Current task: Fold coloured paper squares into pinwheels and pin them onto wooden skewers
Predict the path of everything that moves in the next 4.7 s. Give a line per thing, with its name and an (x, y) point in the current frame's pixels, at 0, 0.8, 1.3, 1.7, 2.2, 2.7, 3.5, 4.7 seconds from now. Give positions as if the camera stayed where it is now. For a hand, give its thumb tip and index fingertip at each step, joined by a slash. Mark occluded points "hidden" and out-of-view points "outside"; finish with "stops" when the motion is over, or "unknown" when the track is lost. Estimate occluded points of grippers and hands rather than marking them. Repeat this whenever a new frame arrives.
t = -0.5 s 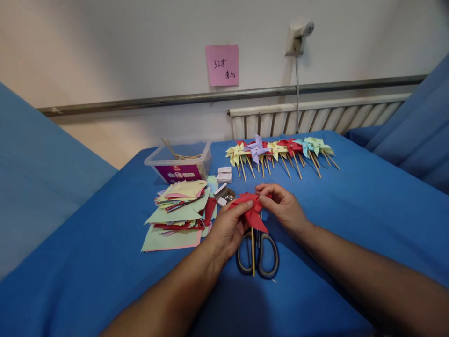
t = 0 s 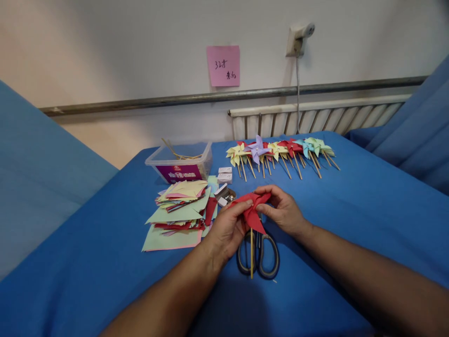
red paper pinwheel on a skewer: (252, 209) (251, 205) (251, 205) (253, 205) (245, 201) (247, 195) (246, 198) (254, 202)
left hand: (253, 202)/(255, 197) (251, 200)/(250, 195) (254, 199)/(251, 194) (251, 199)/(251, 195) (243, 195)/(240, 194) (233, 188)/(238, 190) (244, 193)/(242, 197) (259, 203)/(252, 205)
right hand: (256, 207)/(257, 194) (256, 203)/(258, 203) (255, 204)/(257, 206) (258, 199)/(259, 205) (249, 224)/(249, 222) (248, 218)/(250, 222) (249, 221)/(247, 223) (258, 199)/(260, 205)

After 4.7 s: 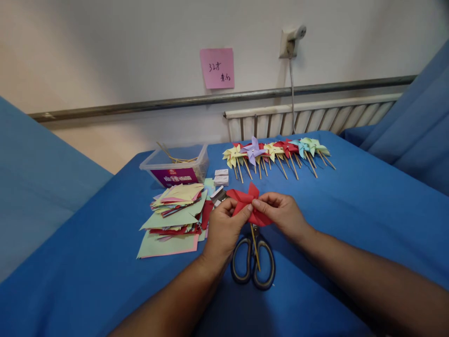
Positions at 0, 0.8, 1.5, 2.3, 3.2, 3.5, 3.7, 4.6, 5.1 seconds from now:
left hand: (255, 206)/(248, 209) (249, 202)/(248, 205) (251, 202)/(249, 206) (253, 205)/(249, 210) (252, 205)/(250, 208) (252, 205)/(250, 209) (253, 205)/(249, 209) (249, 202)/(249, 201) (245, 200)/(242, 199)
right hand: (253, 202)/(256, 208) (260, 195)/(258, 204) (259, 195)/(259, 203) (257, 198)/(259, 208) (255, 201)/(257, 208) (255, 200)/(256, 208) (255, 201)/(256, 206) (256, 203)/(258, 206) (264, 190)/(259, 196)

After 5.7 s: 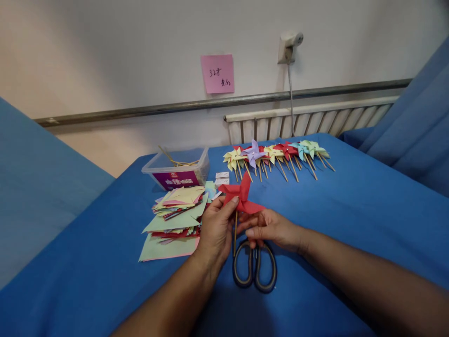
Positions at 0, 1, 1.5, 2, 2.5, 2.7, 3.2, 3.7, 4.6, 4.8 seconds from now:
red paper pinwheel on a skewer: (242, 199) (244, 202) (245, 195) (244, 194) (245, 193) (244, 193) (241, 197) (235, 197) (274, 151) (275, 151)
left hand: (239, 198)/(236, 199) (241, 199)/(234, 202) (241, 199)/(238, 193) (237, 197)/(233, 199) (233, 195)/(230, 198) (224, 190)/(220, 188) (241, 197)/(239, 194) (236, 194)/(234, 194) (236, 198)/(235, 194) (239, 201)/(238, 198)
right hand: (246, 237)/(237, 225) (249, 226)/(248, 224) (247, 219)/(246, 219) (247, 217)/(246, 217) (248, 216)/(249, 217) (247, 217)/(248, 218) (245, 219)/(246, 222) (241, 220)/(242, 223) (276, 174)/(277, 182) (279, 172)/(279, 180)

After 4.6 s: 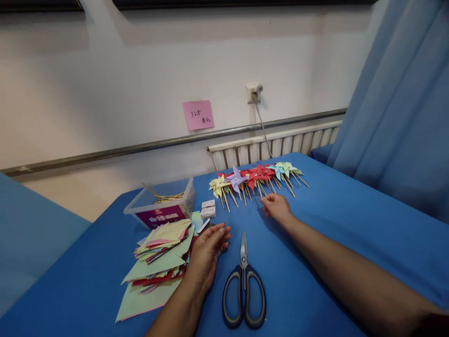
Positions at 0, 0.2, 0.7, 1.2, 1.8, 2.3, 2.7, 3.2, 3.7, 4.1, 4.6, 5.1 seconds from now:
yellow paper square with diagonal cuts: (168, 232) (168, 232) (168, 232) (168, 232) (168, 232) (168, 232) (168, 232) (168, 232) (168, 232) (168, 232) (168, 232) (182, 230)
left hand: (225, 229)/(224, 225) (228, 231)/(227, 228) (233, 235)/(231, 232) (234, 236)/(233, 232) (244, 243)/(241, 240) (245, 244)/(243, 241) (247, 245)/(244, 242) (247, 245)/(244, 241) (247, 245)/(244, 242) (247, 246)/(245, 243) (196, 228)/(195, 220) (188, 235)/(180, 230)
right hand: (260, 199)/(263, 205) (264, 195)/(265, 202) (262, 196)/(262, 202) (263, 203)/(265, 201) (264, 203)/(267, 205) (265, 200)/(267, 203) (265, 200)/(267, 204) (266, 201)/(267, 203) (268, 201)/(268, 202) (266, 201)/(267, 204) (237, 240)/(239, 242) (240, 235)/(243, 236)

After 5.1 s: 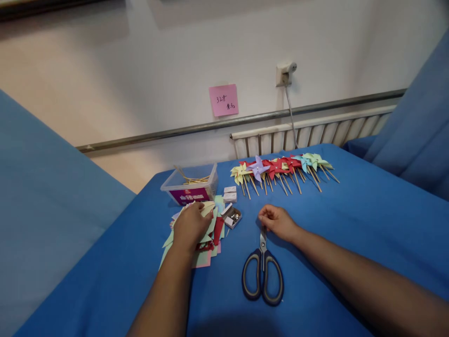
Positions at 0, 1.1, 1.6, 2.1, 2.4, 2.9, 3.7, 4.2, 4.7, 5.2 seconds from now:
yellow paper square with diagonal cuts: (206, 207) (207, 194) (251, 208) (250, 208) (249, 209) stops
left hand: (211, 212)/(204, 207) (200, 195)/(197, 194) (232, 203)/(244, 202) (247, 212)/(249, 209) (245, 210)/(249, 208) (248, 214)/(249, 207) (250, 214)/(253, 209) (255, 218)/(256, 213) stops
right hand: (258, 218)/(261, 220) (256, 215)/(255, 211) (263, 208)/(267, 218) (261, 212)/(265, 225) (260, 213)/(264, 223) (258, 218)/(259, 222) (258, 224)/(258, 226) (261, 220)/(263, 225) stops

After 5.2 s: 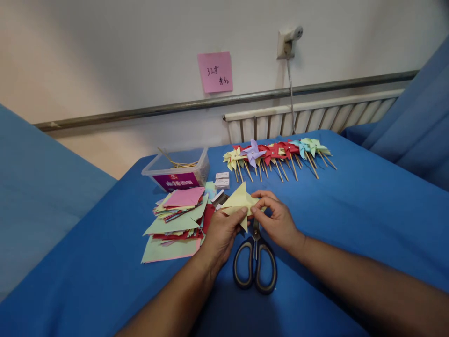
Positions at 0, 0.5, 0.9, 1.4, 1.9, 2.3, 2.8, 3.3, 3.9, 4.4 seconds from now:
yellow paper square with diagonal cuts: (241, 201) (240, 201) (241, 201) (245, 205) (254, 228) (253, 205) (250, 207) (237, 201) (241, 201) (241, 201)
left hand: (250, 209)/(251, 203) (250, 209)/(250, 204) (249, 209)/(250, 207) (246, 210)/(248, 199) (252, 235)/(254, 233) (247, 210)/(247, 206) (251, 212)/(248, 214) (238, 205)/(239, 202) (246, 207)/(243, 212) (244, 206)/(242, 212)
right hand: (255, 209)/(254, 215) (254, 209)/(254, 215) (253, 208)/(254, 214) (259, 198)/(261, 189) (252, 233)/(249, 214) (254, 206)/(258, 196) (251, 209)/(255, 199) (250, 225)/(245, 218) (252, 213)/(252, 216) (251, 216)/(251, 219)

